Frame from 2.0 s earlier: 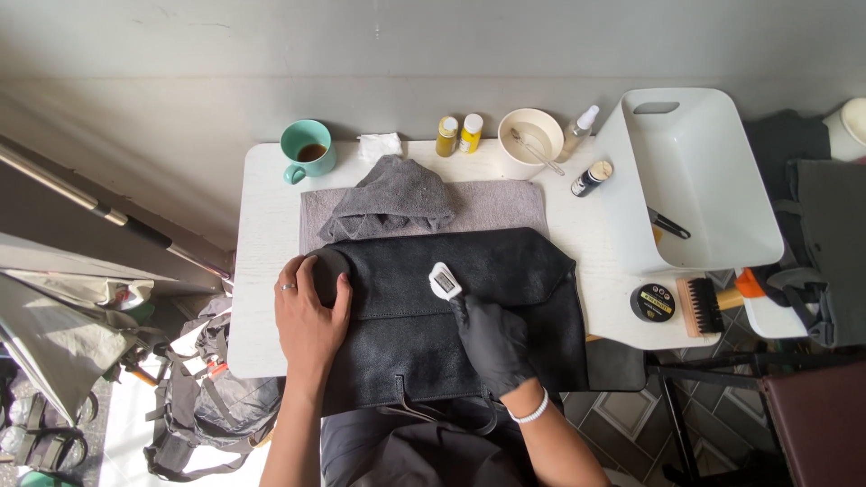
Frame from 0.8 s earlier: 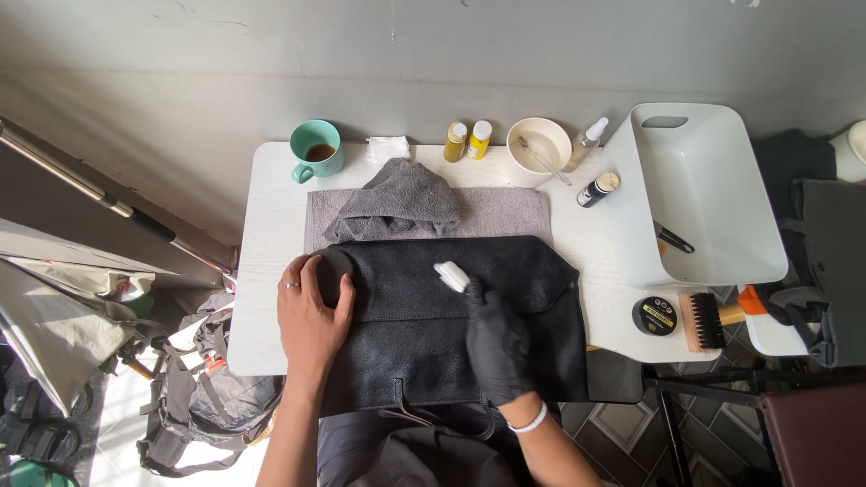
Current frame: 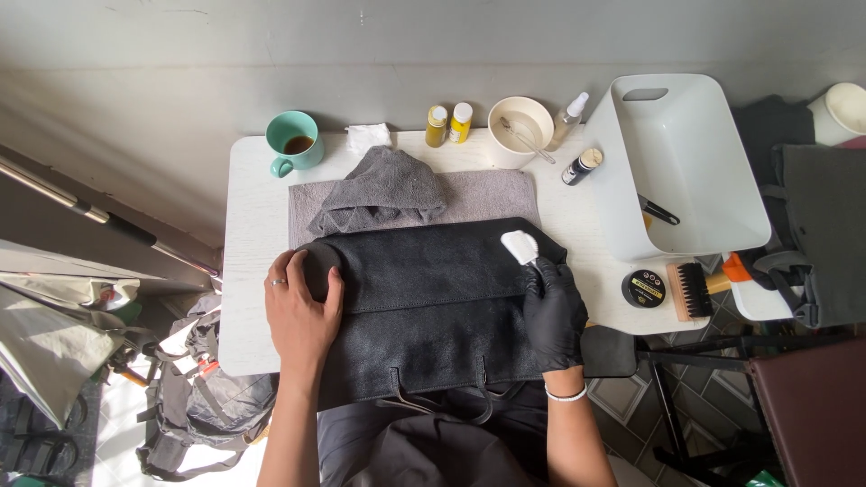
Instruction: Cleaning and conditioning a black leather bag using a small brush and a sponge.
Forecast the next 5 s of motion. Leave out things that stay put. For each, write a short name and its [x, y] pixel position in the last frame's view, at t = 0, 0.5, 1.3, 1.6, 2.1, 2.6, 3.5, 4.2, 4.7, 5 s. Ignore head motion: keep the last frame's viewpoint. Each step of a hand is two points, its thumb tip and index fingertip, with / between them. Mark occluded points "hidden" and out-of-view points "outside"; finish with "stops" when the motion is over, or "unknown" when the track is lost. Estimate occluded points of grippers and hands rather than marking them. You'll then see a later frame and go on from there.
small brush with white-wrapped head: [524, 253] [401, 260] [446, 274] [428, 275] [385, 283] [433, 286] [454, 286] [468, 281] [456, 282] [458, 274]
left hand: [334, 267]/[303, 252] [330, 266]/[301, 250] [422, 304]/[421, 293] [424, 302]/[429, 301] [379, 300]/[371, 317] [425, 300]/[413, 318] [464, 340]/[461, 305] [580, 308]/[578, 303] [718, 331]/[744, 322] [699, 319]/[701, 318]
right hand: [532, 271]/[536, 259] [409, 276]/[414, 276] [462, 299]/[453, 293] [430, 321]/[424, 298] [458, 283]/[459, 260] [463, 285]/[459, 262] [457, 306]/[460, 286] [499, 289]/[501, 262] [588, 304]/[596, 285] [610, 326]/[618, 308]

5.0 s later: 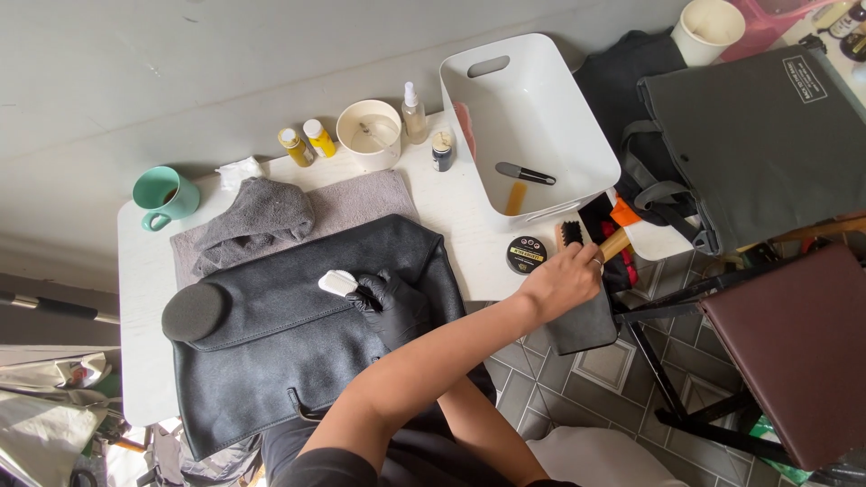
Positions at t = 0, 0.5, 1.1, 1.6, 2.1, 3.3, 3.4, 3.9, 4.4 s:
small brush with white-wrapped head: [344, 285] [336, 286] [337, 282] [337, 277] [340, 266] [328, 281] [328, 281] [327, 282] [349, 264]
wooden brush with black bristles: [572, 243] [585, 280] [260, 279] [259, 312] [279, 272] [278, 285] [267, 305] [262, 276] [261, 309]
left hand: [579, 276]/[583, 275] [560, 296]/[578, 261] [262, 296]/[235, 270] [264, 331]/[238, 315] [279, 282]/[263, 251] [276, 298]/[264, 264] [263, 320]/[252, 288] [263, 285]/[247, 256] [259, 323]/[246, 293]
right hand: [508, 302]/[513, 283] [397, 284]/[406, 264] [342, 290]/[350, 273] [349, 285]/[348, 265] [350, 275]/[351, 256] [348, 300]/[342, 291] [347, 301]/[341, 291] [344, 303]/[341, 296] [362, 288]/[356, 276]

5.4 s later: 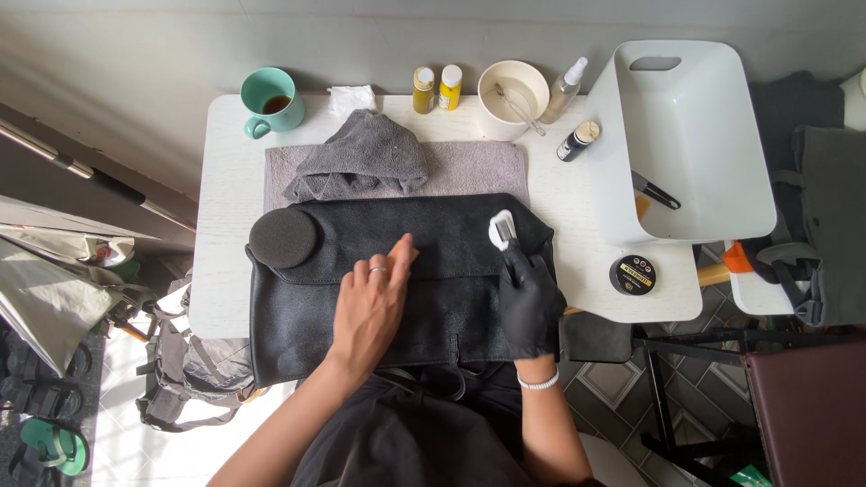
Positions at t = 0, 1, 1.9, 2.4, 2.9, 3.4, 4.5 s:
small brush with white-wrapped head: [505, 235] [514, 228] [535, 232] [493, 261] [538, 227] [469, 240] [435, 270]
wooden brush with black bristles: [403, 257] [462, 255] [492, 228] [415, 254] [496, 213] [411, 254] [345, 226]
left hand: [402, 277]/[406, 239] [457, 273]/[466, 236] [491, 244]/[495, 207] [414, 266]/[411, 231] [499, 227]/[500, 192] [409, 266]/[406, 233] [349, 236]/[334, 205]
right hand: [508, 262]/[507, 250] [516, 252]/[515, 241] [539, 261]/[537, 246] [496, 292]/[496, 276] [540, 248]/[543, 238] [475, 272]/[474, 254] [445, 301]/[441, 287]

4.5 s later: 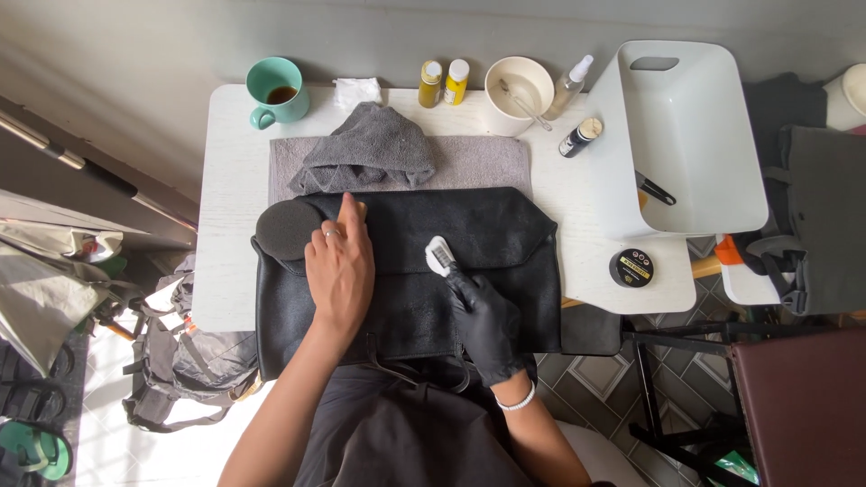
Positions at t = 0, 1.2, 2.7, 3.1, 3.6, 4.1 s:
small brush with white-wrapped head: [444, 261] [460, 247] [438, 228] stops
wooden brush with black bristles: [356, 216] [387, 204] [324, 241] [316, 240] [299, 227] [286, 219]
round black sponge: [288, 229] [288, 229] [288, 229] [288, 229] [281, 212] [276, 201]
left hand: [359, 226]/[346, 195] [393, 217]/[385, 185] [342, 250]/[307, 227] [327, 246]/[304, 233] [304, 230]/[291, 229] [292, 216]/[284, 218]
right hand: [454, 291]/[449, 278] [465, 271]/[465, 261] [444, 250]/[445, 240] stops

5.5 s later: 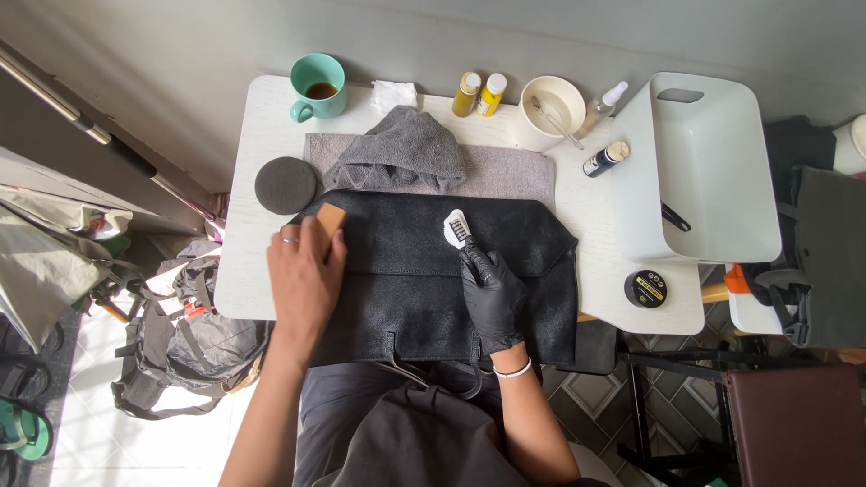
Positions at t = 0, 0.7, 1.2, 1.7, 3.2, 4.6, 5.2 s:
small brush with white-wrapped head: [460, 234] [452, 239] [415, 253] [467, 247] [393, 236] [417, 267] [392, 222]
wooden brush with black bristles: [326, 226] [315, 224] [362, 241] [401, 217] [340, 233] [336, 205] [360, 239]
left hand: [336, 234]/[314, 219] [328, 234]/[300, 223] [373, 253]/[345, 238] [411, 230]/[386, 217] [355, 244]/[324, 230] [347, 214]/[318, 204] [371, 251]/[343, 238]
right hand: [467, 262]/[467, 254] [455, 264]/[456, 251] [421, 280]/[419, 269] [470, 271]/[470, 259] [405, 261]/[398, 247] [424, 291]/[423, 285] [401, 242]/[397, 237]

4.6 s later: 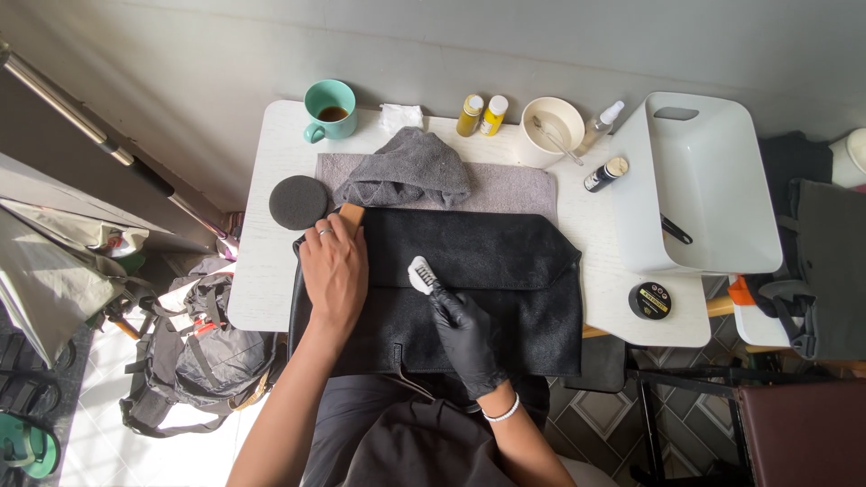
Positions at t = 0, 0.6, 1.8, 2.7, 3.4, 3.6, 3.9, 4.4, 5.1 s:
small brush with white-wrapped head: [426, 280] [402, 236] [401, 259] [438, 246] [489, 261] [462, 244] [454, 273] [502, 255] [504, 286]
wooden brush with black bristles: [349, 221] [371, 253] [363, 253] [409, 258] [439, 245] [433, 257] [400, 248] [447, 240] [419, 233]
left hand: [359, 229]/[332, 219] [382, 264]/[355, 252] [375, 266]/[345, 255] [420, 272]/[394, 258] [449, 257]/[425, 242] [445, 270]/[418, 255] [410, 259]/[383, 248] [457, 252]/[433, 237] [429, 243]/[403, 230]
right hand: [433, 304]/[433, 297] [412, 256]/[407, 250] [412, 283]/[406, 274] [442, 266]/[440, 257] [492, 285]/[491, 274] [468, 269]/[465, 258] [460, 295]/[458, 286] [505, 277]/[506, 268] [505, 306]/[505, 297]

